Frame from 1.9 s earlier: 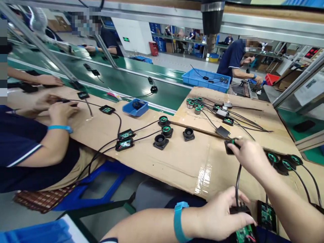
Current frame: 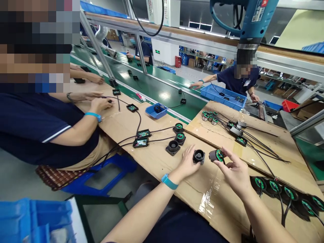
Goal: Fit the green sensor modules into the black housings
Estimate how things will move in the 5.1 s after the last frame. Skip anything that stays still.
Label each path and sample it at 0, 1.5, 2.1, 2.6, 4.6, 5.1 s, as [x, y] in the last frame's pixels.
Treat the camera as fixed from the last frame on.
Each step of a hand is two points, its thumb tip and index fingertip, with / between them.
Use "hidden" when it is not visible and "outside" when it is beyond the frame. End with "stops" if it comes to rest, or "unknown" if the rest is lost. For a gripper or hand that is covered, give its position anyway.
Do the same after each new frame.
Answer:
green sensor module with cable: [217, 155] [203, 159] [207, 154] [210, 157] [262, 182] hidden
black housing: [199, 157] [202, 162] [204, 155] [207, 159] [260, 186] hidden
left hand: [201, 162]/[198, 147] [199, 161]/[203, 155] [199, 166]/[190, 144] [192, 157]/[192, 148] [264, 204]/[261, 189] [178, 148]/[175, 140]
right hand: [217, 159]/[222, 147] [199, 164]/[202, 159] [202, 158]/[204, 155] [206, 164]/[208, 156] unknown

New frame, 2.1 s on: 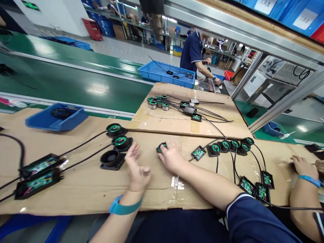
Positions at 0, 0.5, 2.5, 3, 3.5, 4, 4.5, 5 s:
green sensor module with cable: [163, 147] [167, 150] [217, 149] hidden hidden hidden hidden hidden
black housing: [160, 150] [165, 153] [217, 153] hidden hidden hidden hidden hidden
green sensor module with cable: hidden hidden hidden hidden [153, 102] [151, 101] [163, 88] [184, 134]
black housing: [112, 159] [112, 159] [112, 159] [119, 157] [133, 157] [134, 156] [134, 155] [145, 158]
left hand: [152, 168]/[136, 146] [141, 161]/[142, 149] [222, 165]/[219, 154] [122, 158]/[110, 151] [137, 158]/[127, 149] [139, 161]/[131, 150] [142, 161]/[132, 151] [153, 160]/[143, 154]
right hand: [158, 155]/[161, 149] [165, 158]/[166, 149] unknown

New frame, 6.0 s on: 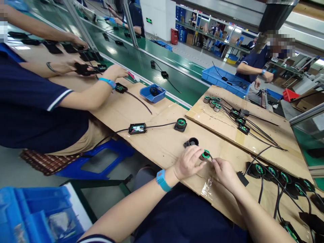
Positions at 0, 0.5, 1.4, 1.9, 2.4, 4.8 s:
green sensor module with cable: [205, 155] [205, 155] [198, 140] [194, 144] [196, 140] [257, 169]
black housing: [192, 143] [192, 143] [191, 143] [192, 147] [195, 142] [254, 172]
left hand: [204, 160]/[204, 147] [206, 159]/[207, 153] [195, 148]/[194, 138] [189, 150]/[194, 140] [179, 148]/[177, 131] [315, 238]/[313, 242]
right hand: [212, 158]/[210, 166] [215, 163]/[213, 165] [200, 145]/[201, 136] [192, 149]/[194, 141] [195, 143]/[196, 140] outside

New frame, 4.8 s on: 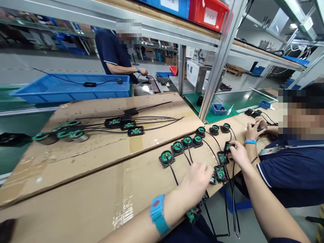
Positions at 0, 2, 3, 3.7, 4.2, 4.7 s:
pair of black housings: hidden hidden hidden hidden [50, 223] [77, 202]
right hand: [229, 145]/[229, 144] [6, 238]/[37, 223] unknown

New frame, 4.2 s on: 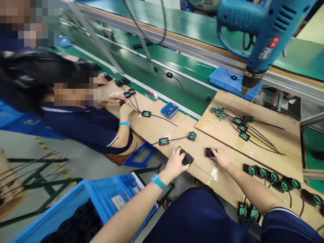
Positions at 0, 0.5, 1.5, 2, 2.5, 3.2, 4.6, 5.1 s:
pair of black housings: [186, 157] [195, 148] [196, 148] [192, 150] [195, 151] stops
left hand: [188, 163]/[187, 156] [200, 157]/[200, 154] [201, 157]/[202, 156] [190, 149]/[191, 145] [195, 150]/[194, 148] [170, 104]/[169, 108] outside outside
right hand: [212, 157]/[211, 150] [218, 159]/[219, 157] [212, 154]/[212, 154] [207, 153]/[207, 153] [206, 154]/[210, 154] [171, 108]/[174, 111] unknown

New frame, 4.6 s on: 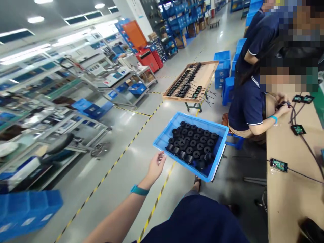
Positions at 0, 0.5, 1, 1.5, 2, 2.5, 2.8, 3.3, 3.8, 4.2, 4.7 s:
pair of black housings: hidden [183, 140] [173, 138] [175, 136] [180, 135] outside outside outside outside outside outside
pair of black housings: hidden [207, 158] [205, 156] [205, 160] [247, 215] outside outside outside outside outside outside
left hand: [166, 156]/[165, 152] [183, 147]/[186, 143] [173, 135]/[173, 132] [176, 137]/[176, 134] [183, 138]/[183, 136] outside outside outside outside outside outside

